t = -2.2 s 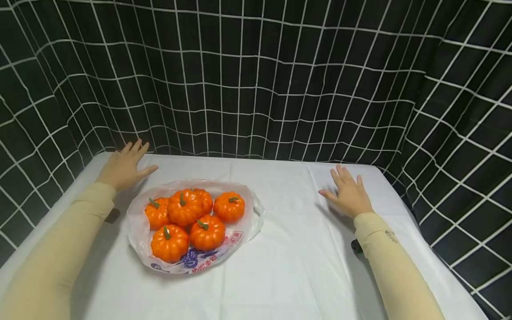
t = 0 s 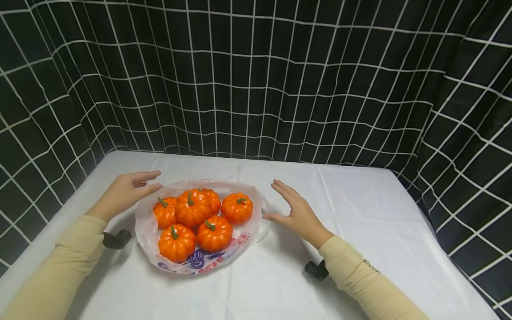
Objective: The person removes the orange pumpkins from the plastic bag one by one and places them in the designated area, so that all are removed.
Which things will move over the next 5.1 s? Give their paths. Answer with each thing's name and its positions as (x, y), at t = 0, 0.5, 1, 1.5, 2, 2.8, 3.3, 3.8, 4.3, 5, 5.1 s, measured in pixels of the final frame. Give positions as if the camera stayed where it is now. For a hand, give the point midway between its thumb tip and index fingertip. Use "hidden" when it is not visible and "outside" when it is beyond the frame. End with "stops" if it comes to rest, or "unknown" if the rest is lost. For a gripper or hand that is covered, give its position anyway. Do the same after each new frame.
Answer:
small orange pumpkin: (237, 208) (237, 208) (237, 208) (237, 208) (236, 207) (237, 207) (253, 203) (276, 192) (292, 190) (298, 195) (298, 195)
right hand: (278, 196) (267, 203) (258, 204) (253, 202) (251, 203) (252, 202) (269, 198) (290, 190) (304, 188) (310, 192) (310, 192)

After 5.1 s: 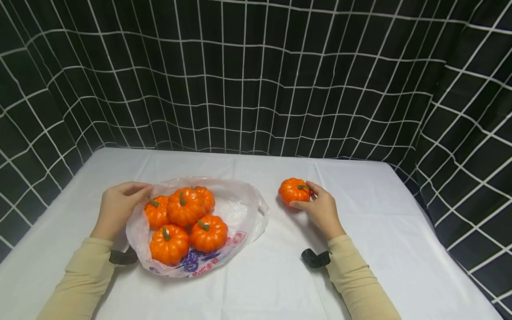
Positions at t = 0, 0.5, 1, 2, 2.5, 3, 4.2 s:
right hand: (307, 189) (307, 190) (306, 190) (295, 182) (250, 193) (217, 199) (205, 198)

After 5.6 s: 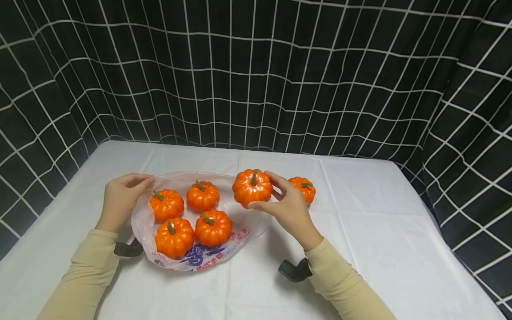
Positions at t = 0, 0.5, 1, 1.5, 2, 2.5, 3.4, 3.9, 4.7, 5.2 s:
small orange pumpkin: (252, 188) (276, 191) (303, 194) (330, 195) (342, 192) (349, 191) (341, 193) stops
right hand: (268, 185) (289, 188) (316, 190) (340, 190) (352, 187) (357, 186) (349, 187) stops

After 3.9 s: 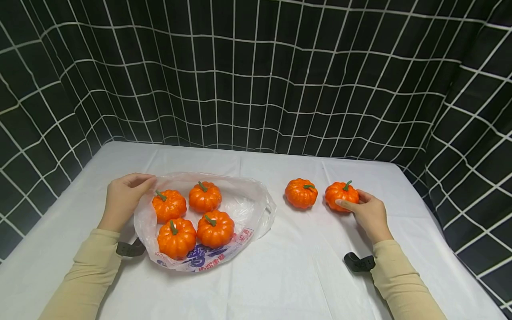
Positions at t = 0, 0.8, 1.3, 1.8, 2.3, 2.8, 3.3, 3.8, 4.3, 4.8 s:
right hand: (350, 191) (351, 192) (352, 192) (354, 193) (321, 200) (296, 204) (273, 207) (254, 210) (243, 212) (235, 216)

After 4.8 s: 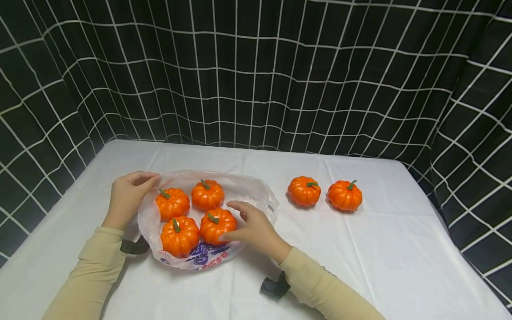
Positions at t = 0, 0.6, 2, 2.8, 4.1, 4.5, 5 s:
small orange pumpkin: (218, 227) (218, 226) (231, 216) (275, 215) (341, 216) (358, 218) (377, 216)
right hand: (237, 214) (233, 216) (246, 207) (288, 207) (350, 209) (365, 209) (383, 208)

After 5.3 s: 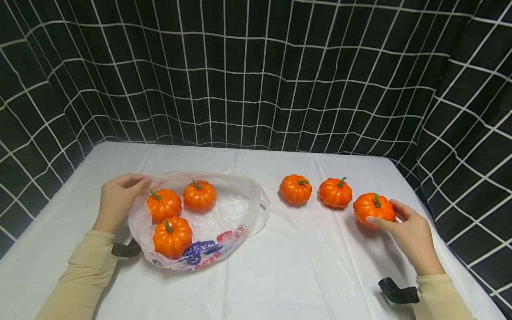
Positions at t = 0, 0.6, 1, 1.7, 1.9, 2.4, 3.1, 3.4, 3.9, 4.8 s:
small orange pumpkin: (374, 211) (383, 202) (382, 194) stops
right hand: (380, 203) (389, 194) (388, 187) unknown

